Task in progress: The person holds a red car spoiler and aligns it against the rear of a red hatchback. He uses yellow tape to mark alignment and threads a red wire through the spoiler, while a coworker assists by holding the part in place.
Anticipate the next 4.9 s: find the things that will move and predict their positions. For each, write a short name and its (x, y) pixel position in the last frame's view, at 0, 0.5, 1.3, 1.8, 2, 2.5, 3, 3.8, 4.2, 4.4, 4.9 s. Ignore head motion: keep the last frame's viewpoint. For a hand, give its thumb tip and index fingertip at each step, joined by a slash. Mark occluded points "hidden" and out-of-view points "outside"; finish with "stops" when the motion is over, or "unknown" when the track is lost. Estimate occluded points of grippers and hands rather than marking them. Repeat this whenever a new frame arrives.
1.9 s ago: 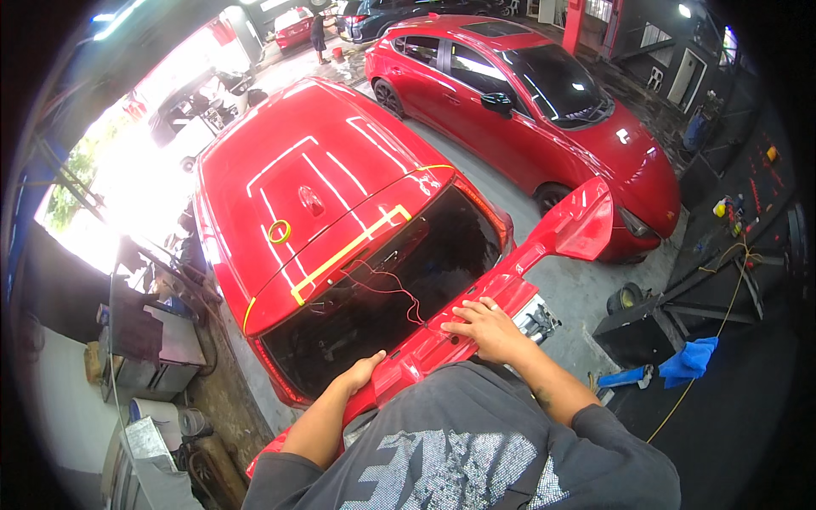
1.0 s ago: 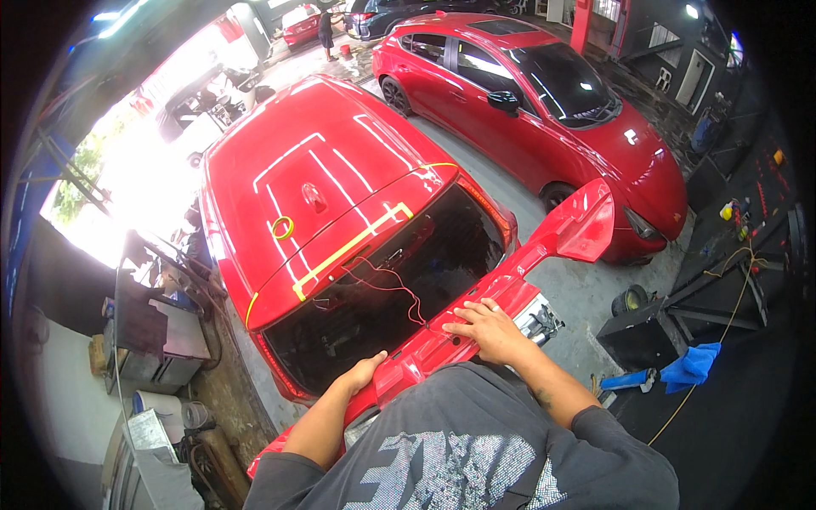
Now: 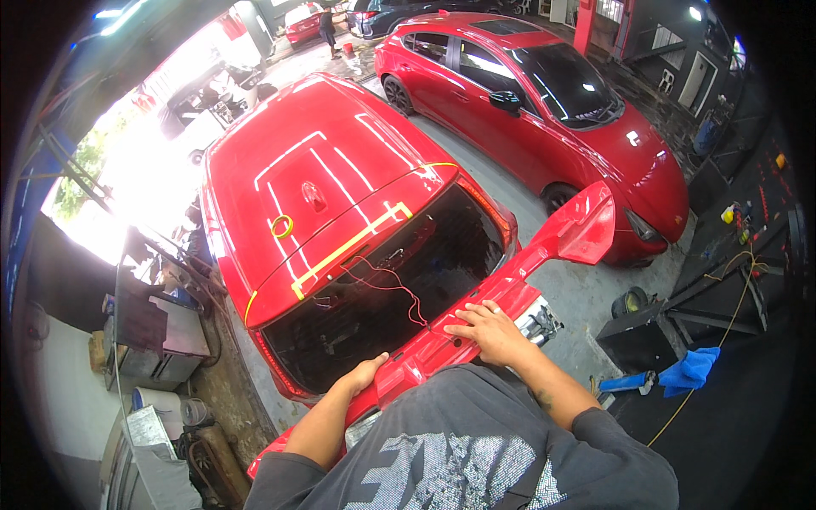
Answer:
right hand: (479, 348)/(449, 330) (480, 349)/(448, 331) (481, 352)/(449, 332) (482, 352)/(450, 333) (484, 353)/(452, 333) (483, 349)/(453, 328) (486, 352)/(456, 332) (485, 351)/(453, 333) (484, 350)/(457, 332) (476, 348)/(447, 330) (518, 335)/(521, 289)

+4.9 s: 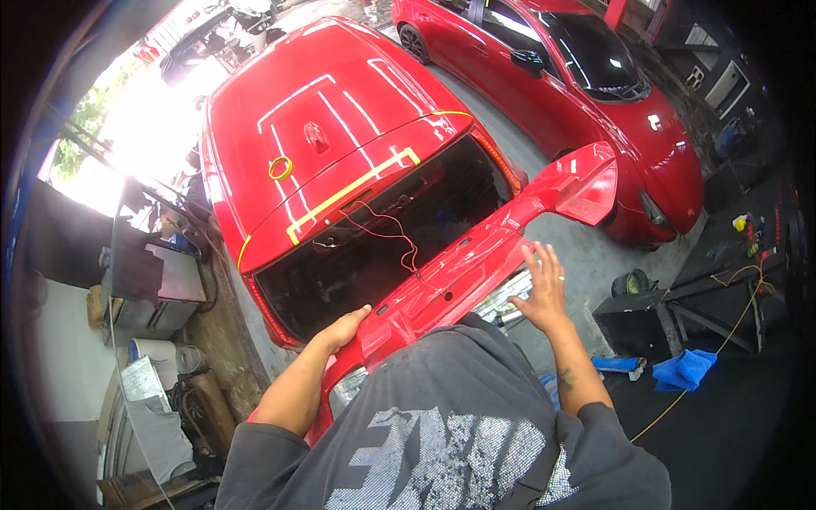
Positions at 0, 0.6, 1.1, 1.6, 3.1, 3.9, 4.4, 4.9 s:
red car spoiler: (440, 283) (441, 283) (440, 283) (438, 283) (445, 281) (445, 259) (438, 261) (442, 275)
left hand: (368, 306)/(381, 325) (366, 301)/(377, 317) (364, 298)/(373, 312) (364, 298)/(373, 315) (367, 290)/(374, 303) (371, 261)/(377, 276) (362, 268)/(370, 286) (366, 276)/(373, 291)
right hand: (516, 296)/(525, 247) (507, 297)/(502, 281) (528, 279)/(525, 270) (519, 281)/(521, 275) (487, 283)/(498, 263) (507, 252)/(515, 234) (504, 253)/(510, 234) (451, 307)/(473, 272)

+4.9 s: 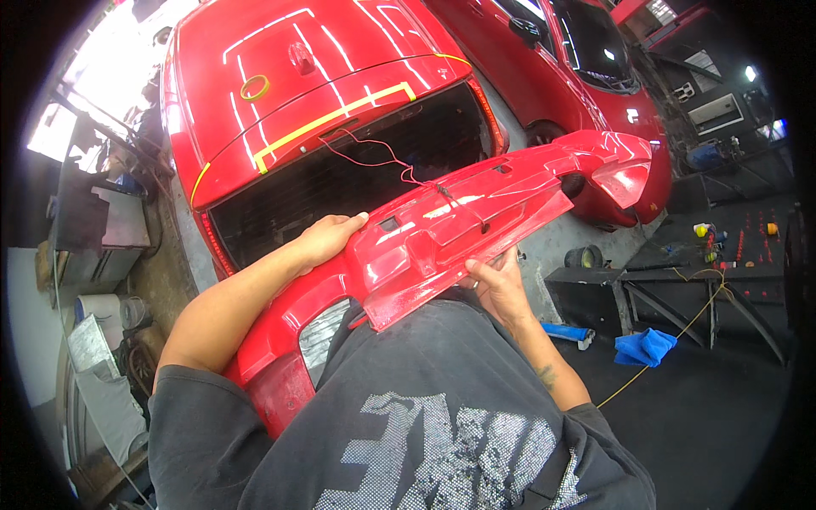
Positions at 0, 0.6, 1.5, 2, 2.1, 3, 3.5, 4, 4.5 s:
thin red wire: (396, 162) (396, 162) (396, 162) (396, 162) (396, 162) (409, 172) (407, 171) (394, 180) (392, 183)
left hand: (363, 216)/(364, 234) (373, 226)/(380, 248) (376, 234)/(388, 259) (380, 239)/(391, 266) (379, 237)/(390, 264) stops
right hand: (470, 259)/(490, 224) (473, 270)/(484, 240) (476, 266)/(490, 238) (475, 262)/(489, 238) (493, 252)/(508, 237) (489, 231)/(492, 228) (483, 236)/(484, 219) (475, 277)/(476, 263) (463, 287)/(459, 257)

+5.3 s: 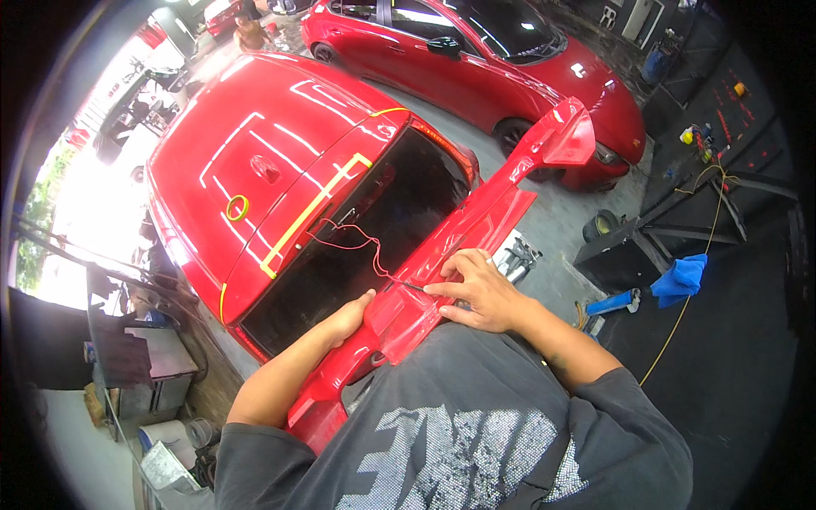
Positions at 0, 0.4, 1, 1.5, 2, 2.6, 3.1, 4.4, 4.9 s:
red car spoiler: (431, 265) (438, 260) (440, 255) (438, 238) (466, 218) (464, 255) (469, 256) (473, 243) (473, 249)
thin red wire: (375, 245) (377, 235) (382, 225) stops
yellow utility knife: hidden hidden hidden hidden hidden (417, 85) (417, 85) (537, 155) (538, 132)
left hand: (373, 290)/(392, 310) (371, 286)/(390, 307) (373, 286)/(394, 306) (375, 257)/(396, 278) (409, 230)/(426, 256) (418, 273)/(438, 286) (414, 271)/(432, 294) (420, 263)/(436, 289) (419, 267)/(436, 289)
right hand: (444, 313)/(432, 290) (446, 306)/(429, 274) (452, 274)/(453, 234) (444, 264)/(443, 247) (483, 233)/(477, 208) (480, 259)/(488, 238) (544, 192)/(559, 177) (538, 158)/(545, 150) (549, 128)/(544, 135)

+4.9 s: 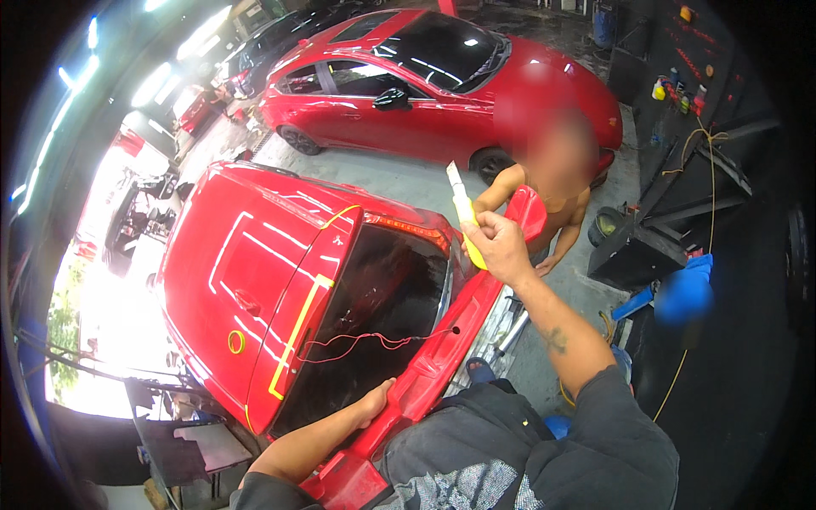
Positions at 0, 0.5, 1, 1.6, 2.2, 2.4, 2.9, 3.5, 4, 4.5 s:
red car spoiler: (442, 347) (426, 346) (415, 364) (401, 365) (406, 364) (406, 363) (404, 363) (409, 365) (406, 358) (407, 337)
yellow utility knife: (467, 217) (470, 319) (411, 388) (367, 443) (365, 445) (364, 446) (361, 443) (358, 446) (431, 415) (403, 430)
left hand: (393, 379)/(414, 393) (382, 371)/(402, 385) (370, 370)/(392, 384) (350, 374)/(366, 391) (353, 376)/(370, 393) (353, 377)/(369, 394) (352, 376)/(368, 394) (357, 377)/(370, 396) (355, 378)/(374, 394) (362, 366)/(386, 381)
right hand: (464, 226)/(465, 231) (478, 314)/(464, 295) (415, 398)/(407, 375) (393, 456)/(377, 435) (389, 452)/(375, 437) (389, 453)/(376, 438) (383, 451)/(372, 438) (389, 450)/(387, 446) (412, 424)/(407, 402) (380, 434)/(388, 426)

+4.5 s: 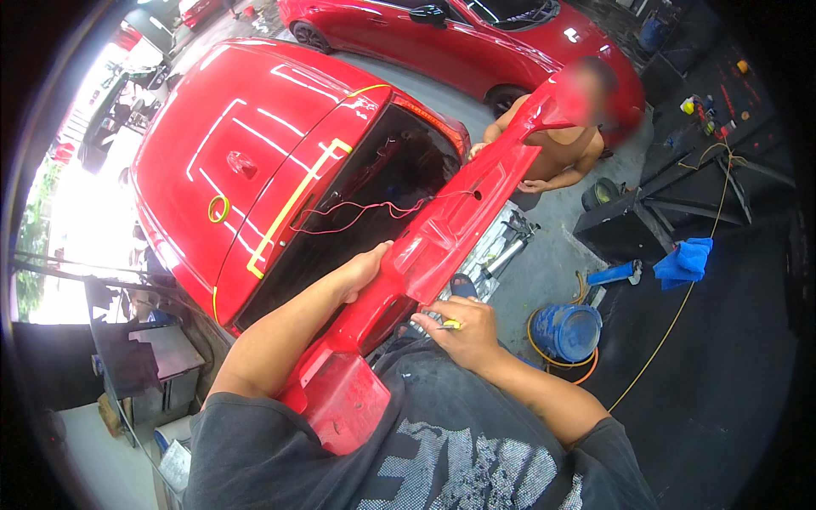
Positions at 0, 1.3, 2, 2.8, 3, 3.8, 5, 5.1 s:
red car spoiler: (446, 219) (442, 235) (447, 256) (443, 271) (446, 287) (478, 271) (483, 283) (484, 281)
yellow utility knife: (441, 320) (554, 320) (539, 258) (471, 181) (449, 195) (460, 226) (471, 245) (469, 239)
red double-sided tape roll: hidden (550, 281) (521, 219) (472, 138) (407, 167) (445, 202) (458, 230) (459, 224)
left hand: (389, 243)/(409, 266) (375, 250)/(387, 271) (381, 274)/(394, 295) (376, 289)/(381, 294) (383, 301)/(386, 300) (416, 291)/(419, 285) (437, 279)/(433, 301) (439, 280)/(433, 300)
right hand: (420, 320)/(429, 311) (553, 293)/(570, 280) (539, 233)/(564, 244) (468, 189)/(474, 134) (445, 207)/(437, 155) (473, 224)/(443, 203) (491, 244)/(468, 231) (489, 241)/(463, 227)

